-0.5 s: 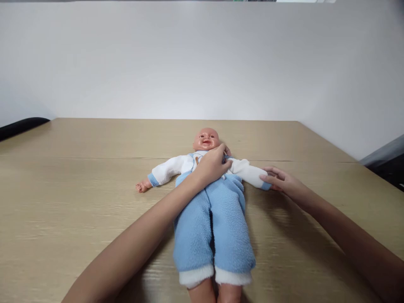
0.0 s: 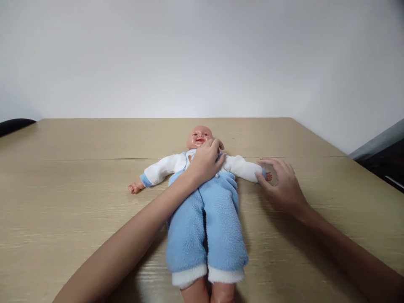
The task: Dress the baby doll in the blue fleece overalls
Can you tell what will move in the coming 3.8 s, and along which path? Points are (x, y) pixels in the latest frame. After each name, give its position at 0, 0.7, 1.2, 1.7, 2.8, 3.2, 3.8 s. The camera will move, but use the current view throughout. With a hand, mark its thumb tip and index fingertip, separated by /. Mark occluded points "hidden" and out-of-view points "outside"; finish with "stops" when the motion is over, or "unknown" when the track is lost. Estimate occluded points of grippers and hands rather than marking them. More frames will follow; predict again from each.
left hand: (224, 155)/(224, 151) (232, 170)/(227, 170) (234, 173)/(227, 174) (239, 180)/(234, 176) (230, 175)/(238, 163) (244, 178)/(248, 157) (239, 158)/(236, 142)
right hand: (257, 174)/(257, 165) (233, 173)/(234, 176) (235, 185)/(235, 181) (239, 186)/(238, 185) (254, 182)/(255, 168) (257, 176)/(260, 163) (238, 190)/(236, 170)

